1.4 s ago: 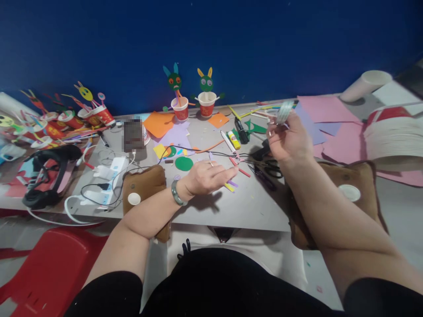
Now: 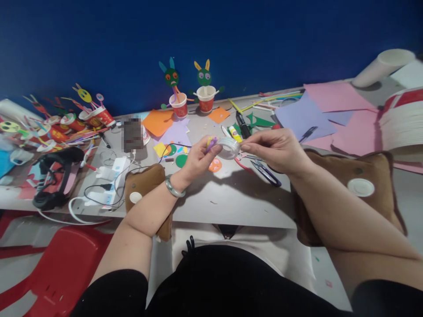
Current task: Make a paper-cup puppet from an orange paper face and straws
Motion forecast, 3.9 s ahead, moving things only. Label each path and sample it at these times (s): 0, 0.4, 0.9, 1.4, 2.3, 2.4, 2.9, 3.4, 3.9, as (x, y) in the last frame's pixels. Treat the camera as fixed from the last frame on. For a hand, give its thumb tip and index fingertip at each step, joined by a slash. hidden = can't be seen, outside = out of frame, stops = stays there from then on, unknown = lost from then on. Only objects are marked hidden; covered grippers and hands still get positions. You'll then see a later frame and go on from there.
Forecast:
clear tape roll: (228, 147) (228, 148) (222, 146) (217, 138) stops
bunch of purple and yellow straws: (211, 144) (209, 158) (205, 158) (202, 156) stops
left hand: (223, 144)/(216, 150) (225, 136)/(214, 151) (222, 132)/(206, 151) (212, 125)/(203, 146) (209, 123)/(201, 145) (208, 125)/(201, 144) (208, 129)/(202, 144) stops

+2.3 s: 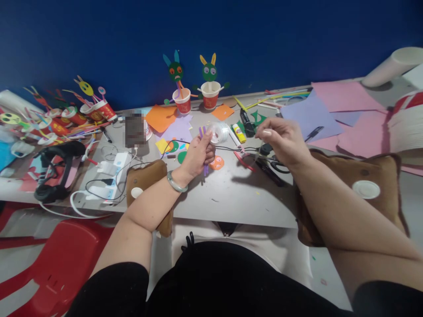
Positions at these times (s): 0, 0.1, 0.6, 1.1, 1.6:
right hand: (258, 129)/(259, 139) (254, 131)/(250, 138) (258, 138)/(265, 142) (243, 133)/(244, 122) (247, 119)/(250, 129)

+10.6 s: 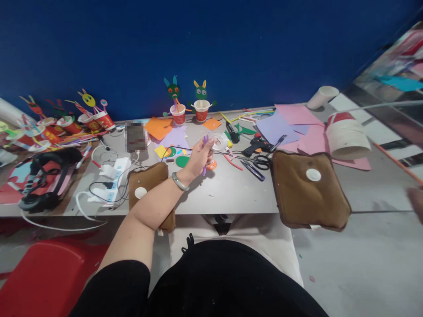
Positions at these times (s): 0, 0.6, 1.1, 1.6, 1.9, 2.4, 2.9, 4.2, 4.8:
bunch of purple and yellow straws: (205, 155) (203, 145) (205, 146) (203, 153) (204, 153) (205, 151) (205, 152) stops
left hand: (217, 135)/(210, 146) (216, 133)/(209, 146) (218, 141)/(210, 142) (218, 137)/(216, 142) (222, 142)/(218, 145) stops

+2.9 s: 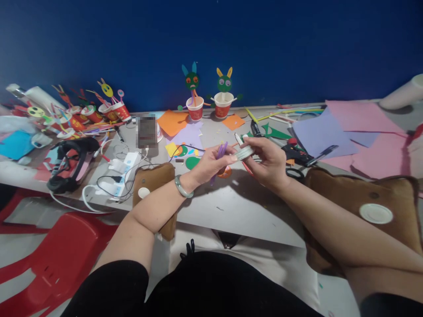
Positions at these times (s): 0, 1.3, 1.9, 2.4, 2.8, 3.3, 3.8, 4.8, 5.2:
clear tape roll: (244, 153) (243, 153) (243, 153) (242, 154) (242, 152) (244, 149) (241, 165) stops
bunch of purple and yellow straws: (219, 158) (218, 162) (218, 162) (218, 163) (218, 162) (218, 162) (229, 160) stops
left hand: (242, 154)/(234, 156) (236, 154)/(233, 155) (239, 153)/(234, 156) (235, 155)/(231, 155) (239, 151)/(230, 155) (242, 150)/(238, 153) (253, 169)/(235, 168) (254, 175)/(234, 170) (255, 176)/(235, 170)
right hand: (240, 152)/(238, 141) (241, 152)/(240, 152) (240, 153)/(241, 155) (240, 154)/(241, 154) (241, 155)/(241, 156) (241, 150)/(240, 153) (238, 163)/(244, 161) (241, 167)/(247, 162) (238, 167)/(247, 163)

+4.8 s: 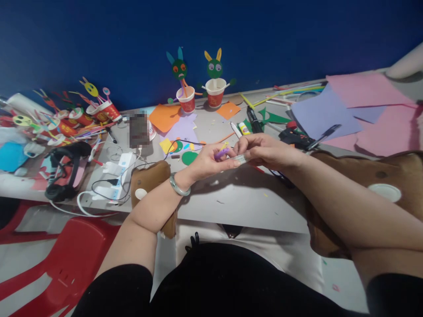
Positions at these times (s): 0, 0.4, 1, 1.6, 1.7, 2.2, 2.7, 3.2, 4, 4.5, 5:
clear tape roll: (239, 159) (239, 159) (239, 156) (235, 150) (235, 150) (236, 152) (235, 152) (235, 146) (233, 147) (237, 144) (239, 145)
bunch of purple and yellow straws: (223, 153) (222, 153) (215, 155) (217, 147) (216, 146) (218, 148) (214, 149) (211, 156) (210, 156) (210, 150) (215, 148)
left hand: (251, 166)/(231, 163) (252, 167)/(231, 163) (242, 157)/(232, 154) (246, 155)/(231, 151) (245, 155)/(231, 150) (242, 157)/(228, 154) (239, 153)/(226, 152) (233, 149)/(223, 150) (230, 148)/(220, 149) (243, 145)/(225, 150) (247, 154)/(231, 150)
right hand: (237, 159)/(244, 153) (235, 160)/(244, 153) (242, 153)/(247, 148) (236, 148)/(245, 145) (236, 148)/(245, 144) (234, 153)/(241, 148) (235, 151)/(240, 145) (231, 154)/(238, 146) (231, 153)/(236, 147) (229, 152)/(237, 144) (232, 150)/(236, 142)

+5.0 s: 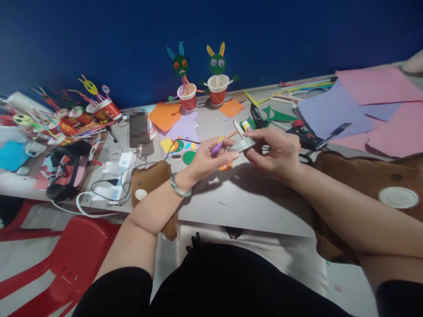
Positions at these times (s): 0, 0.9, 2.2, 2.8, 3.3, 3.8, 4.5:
clear tape roll: (243, 145) (237, 145) (234, 144) (237, 145) (234, 145) (235, 146) (233, 141)
bunch of purple and yellow straws: (217, 149) (216, 146) (214, 158) (213, 159) (215, 153) (216, 152) (223, 149)
left hand: (251, 155)/(234, 151) (236, 149)/(229, 150) (226, 139)/(212, 149) (231, 134)/(215, 148) (236, 145)/(223, 151) (237, 142)/(228, 150) (243, 152)/(229, 152)
right hand: (235, 150)/(239, 142) (228, 147)/(236, 146) (236, 140)/(235, 155) (238, 147)/(243, 155) (234, 149)/(235, 153) (236, 147)/(235, 153) (235, 143)/(242, 144)

